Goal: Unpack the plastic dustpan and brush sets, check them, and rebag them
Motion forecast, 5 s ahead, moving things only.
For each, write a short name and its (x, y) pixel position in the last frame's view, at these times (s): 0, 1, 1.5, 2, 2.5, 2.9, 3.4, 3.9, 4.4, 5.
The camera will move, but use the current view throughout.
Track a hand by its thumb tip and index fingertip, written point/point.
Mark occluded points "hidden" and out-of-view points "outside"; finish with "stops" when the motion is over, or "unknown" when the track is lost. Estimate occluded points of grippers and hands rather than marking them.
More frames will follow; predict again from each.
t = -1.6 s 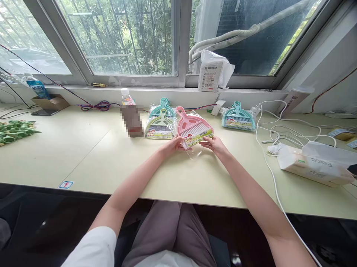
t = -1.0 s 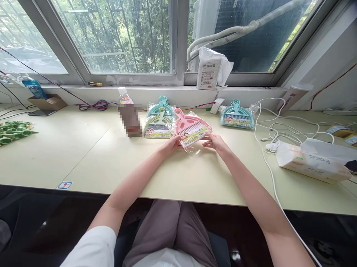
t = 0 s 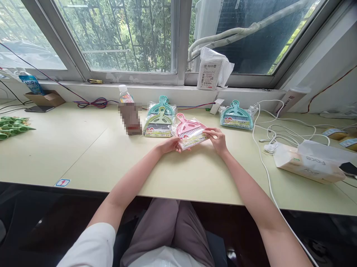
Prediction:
pink dustpan and brush set in bag: (191, 133) (187, 132) (189, 131) (184, 130) (166, 116) (161, 114) (159, 112) (159, 109) (160, 108) (157, 118)
light green dustpan and brush set in bag: (160, 125) (159, 124) (160, 123) (161, 117) (154, 109) hidden hidden hidden hidden hidden
left hand: (182, 140)/(189, 141) (167, 139)/(165, 139) (157, 135)/(160, 127) (159, 128)/(157, 121) (151, 120)/(152, 114) (165, 129)/(165, 126) (166, 126)/(162, 123) (165, 122)/(161, 118) (165, 121)/(162, 117) (168, 134)/(169, 133)
right hand: (206, 133)/(203, 131) (199, 139)/(199, 136) (200, 138)/(201, 136) (195, 137)/(196, 135) (176, 125)/(179, 125) (171, 123)/(175, 123) (192, 117)/(193, 115) (243, 125)/(250, 122) (246, 126)/(252, 125) (249, 132)/(249, 130)

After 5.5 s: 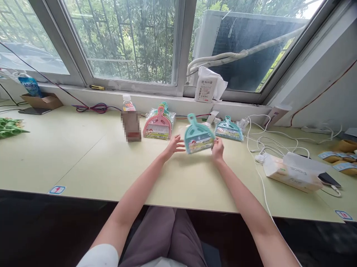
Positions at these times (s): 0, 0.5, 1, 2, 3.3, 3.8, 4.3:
teal dustpan: (198, 136) (182, 138) (182, 134) (199, 134) (188, 150) (201, 133) (199, 137)
teal hand brush: (198, 136) (183, 137) (183, 134) (200, 134) (189, 148) (202, 132) (200, 136)
colorful paper label card: (201, 145) (189, 144) (188, 140) (206, 141) (198, 149) (209, 138) (206, 141)
clear plastic bag: (199, 136) (184, 137) (184, 135) (195, 137) (167, 130) (169, 135) (161, 141)
left hand: (180, 136)/(182, 136) (178, 138)/(172, 130) (176, 136)/(170, 129) (174, 133)/(172, 126) (174, 133)/(173, 134) (173, 135)/(167, 123) (149, 128)/(132, 123)
right hand: (217, 139)/(214, 138) (192, 148)/(191, 148) (194, 145)/(193, 149) (207, 140)/(210, 137) (200, 147)/(199, 142) (212, 138)/(214, 136) (208, 141)/(210, 138)

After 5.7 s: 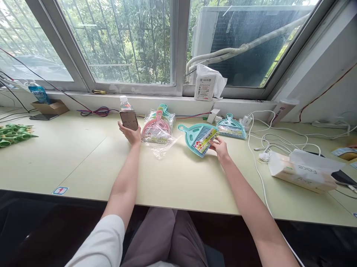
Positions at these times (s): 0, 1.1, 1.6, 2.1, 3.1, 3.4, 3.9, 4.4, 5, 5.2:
teal dustpan: (199, 138) (200, 132) (193, 138) (192, 141) (190, 146) (186, 154) stops
teal hand brush: (199, 137) (201, 131) (193, 137) hidden hidden (217, 156) (215, 154) stops
colorful paper label card: (206, 142) (206, 138) (200, 144) (226, 131) (239, 148) (239, 148) (238, 148) (237, 149) (234, 150) (233, 151)
left hand: (139, 127)/(120, 121) (187, 140)/(187, 142) (185, 138)/(186, 139) unknown
right hand: (208, 141)/(211, 138) (209, 139)/(211, 137) (203, 142)/(204, 140) (222, 138)/(224, 134) unknown

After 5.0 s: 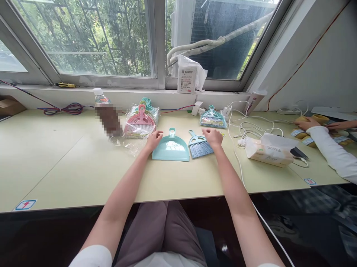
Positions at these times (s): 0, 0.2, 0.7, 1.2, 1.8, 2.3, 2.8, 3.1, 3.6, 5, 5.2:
teal dustpan: (171, 148) (173, 148) (179, 147) (191, 153) (190, 154) (186, 149) (177, 137) (170, 134) (170, 135) (172, 130) (173, 132)
teal hand brush: (199, 145) (197, 146) (197, 142) (192, 152) (191, 154) (186, 149) (177, 138) (170, 135) (171, 135) (172, 130) (173, 130)
colorful paper label card: (215, 138) (214, 138) (214, 138) (214, 138) (214, 138) (214, 138) (217, 136) (203, 135) (187, 137) (178, 134) (179, 136)
left hand: (162, 134)/(164, 134) (165, 137)/(165, 138) (167, 141)/(166, 143) (177, 146)/(179, 143) (172, 145)/(177, 145) (173, 138)/(174, 130) (172, 138)/(170, 132) (167, 135)/(163, 129) (167, 135)/(163, 129) (171, 137)/(164, 127) (173, 137)/(167, 129)
right hand: (205, 129)/(205, 135) (193, 140)/(197, 141) (195, 133)/(197, 134) (184, 145)/(187, 144) (182, 148)/(185, 146) (182, 141)/(186, 142) (197, 132)/(199, 130) (192, 136)/(196, 132) (188, 140)/(188, 134) (179, 134)/(183, 126) (180, 136)/(180, 133)

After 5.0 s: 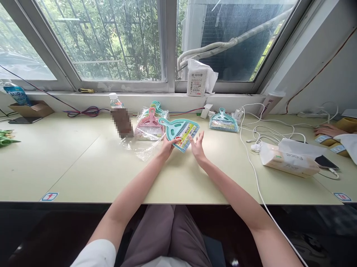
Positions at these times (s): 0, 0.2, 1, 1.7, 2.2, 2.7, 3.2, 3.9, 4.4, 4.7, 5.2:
teal dustpan: (181, 133) (182, 134) (197, 130) (197, 124) (190, 133) (188, 135) (184, 137) (186, 130) (190, 130) (188, 129) (183, 133)
teal hand brush: (181, 132) (182, 133) (197, 128) (197, 122) (191, 131) (188, 133) (184, 135) (186, 128) (190, 128) (188, 127) (183, 131)
colorful paper label card: (187, 137) (188, 139) (201, 133) (203, 130) (198, 134) (194, 136) (190, 139) (192, 134) (195, 134) (193, 133) (189, 137)
clear plastic bag: (144, 146) (144, 146) (153, 133) (161, 122) (159, 122) (161, 123) (167, 121) (171, 116) (182, 120) (181, 122) (176, 123)
right hand: (188, 137)/(192, 129) (189, 139)/(188, 136) (202, 135)/(203, 134) (204, 131)/(205, 128) (199, 135)/(198, 131) (196, 137)/(196, 133) (192, 137)/(193, 134) (195, 134)/(195, 131) (196, 135)/(196, 133) (195, 135)/(195, 132) (190, 138)/(190, 134)

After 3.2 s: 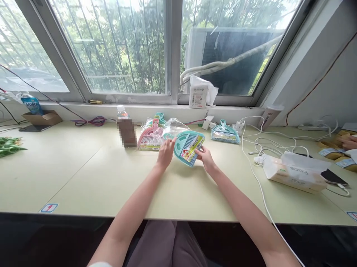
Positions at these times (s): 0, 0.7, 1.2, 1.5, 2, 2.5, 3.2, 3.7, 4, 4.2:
teal dustpan: (187, 146) (189, 139) (193, 140) (192, 139) (187, 142) (187, 144) (190, 138) stops
teal hand brush: (187, 145) (190, 138) (194, 138) (192, 137) (187, 141) (187, 143) (190, 137) (189, 136) (193, 138) (192, 138)
clear plastic bag: (171, 131) (175, 126) (186, 130) (185, 132) (180, 134) (180, 135) (189, 133) (189, 132) (194, 134) (193, 135)
left hand: (170, 146)/(176, 137) (162, 134)/(169, 132) (181, 143)/(185, 145) (180, 143)/(182, 145) (180, 143)/(175, 137) (178, 144)/(172, 136) (184, 144)/(188, 143) (186, 148)/(182, 139) (190, 150)/(186, 141) (188, 149)/(184, 141)
right hand: (195, 147)/(196, 144) (198, 144)/(198, 141) (199, 145)/(199, 143) (199, 145)/(198, 142) (194, 148)/(194, 144) (195, 148)/(196, 143) (196, 145)/(197, 144) (197, 146)/(197, 144) (203, 141)/(202, 142) (202, 143)/(202, 143)

